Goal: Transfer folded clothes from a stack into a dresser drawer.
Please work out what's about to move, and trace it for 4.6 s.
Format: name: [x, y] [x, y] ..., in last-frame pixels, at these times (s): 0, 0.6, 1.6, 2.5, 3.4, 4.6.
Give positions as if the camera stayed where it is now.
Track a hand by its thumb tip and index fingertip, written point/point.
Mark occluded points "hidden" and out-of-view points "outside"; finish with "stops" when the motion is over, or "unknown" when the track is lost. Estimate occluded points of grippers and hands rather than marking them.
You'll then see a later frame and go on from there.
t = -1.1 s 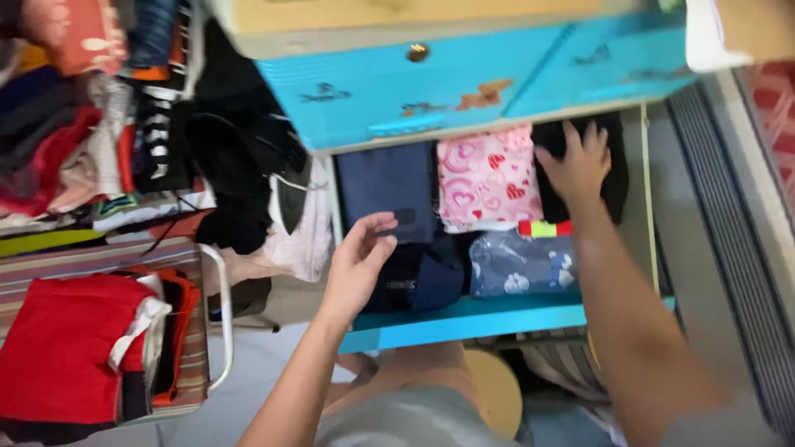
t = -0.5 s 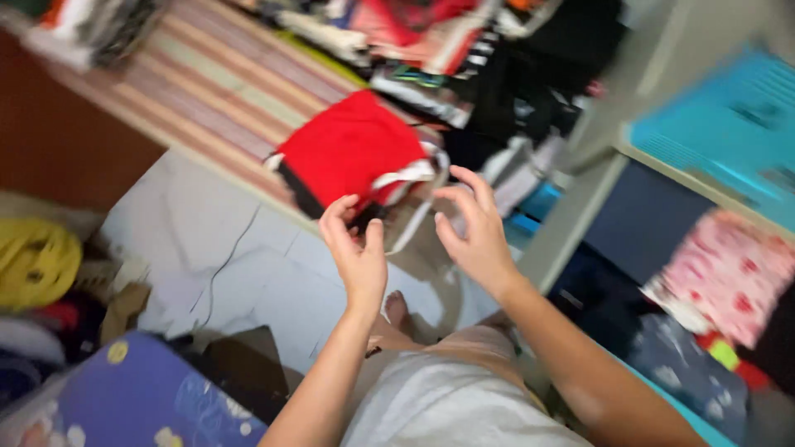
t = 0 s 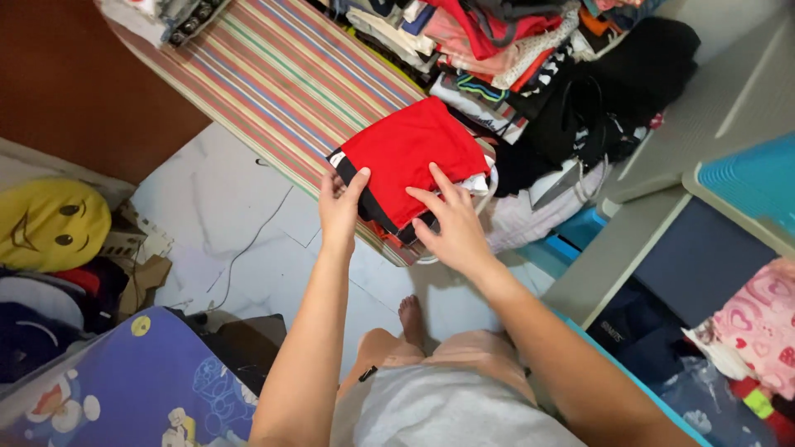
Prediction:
red shorts with black waistband: [405, 161] [537, 230] outside [672, 335] [689, 346] [689, 346]
red, white and grey striped shorts: hidden [434, 185] [434, 185] [434, 185] [434, 185] [452, 175]
left hand: [363, 170]/[348, 164] [553, 312]/[563, 293] [666, 343]/[660, 315] [567, 317]/[564, 301] [560, 300]/[563, 287] [471, 217]/[470, 168]
right hand: [415, 225]/[410, 192] [581, 218]/[544, 209] outside [655, 312]/[660, 295] [600, 352]/[601, 310] [492, 229]/[484, 224]

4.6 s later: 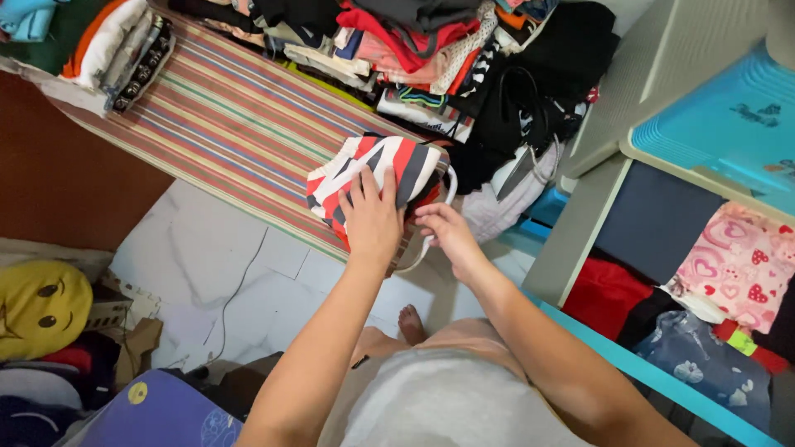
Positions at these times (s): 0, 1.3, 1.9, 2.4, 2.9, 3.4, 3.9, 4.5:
red, white and grey striped shorts: [373, 178] [621, 286] [575, 289] [596, 297] [610, 298] stops
folded black garment: hidden [376, 175] [376, 175] [376, 175] [376, 175] [383, 179] [373, 171] [533, 217]
left hand: [400, 213]/[386, 168] [544, 275]/[545, 260] [521, 294]/[519, 274] [423, 251]/[405, 229] [398, 206]/[388, 163] [411, 211]/[390, 170] [352, 174]/[339, 165] [501, 219]/[517, 216]
right hand: [425, 221]/[418, 218] [677, 307]/[651, 286] [587, 271]/[599, 252] [584, 272]/[583, 256] [469, 275]/[468, 255] [494, 298]/[491, 283] [502, 283]/[493, 269] [590, 237]/[574, 210]

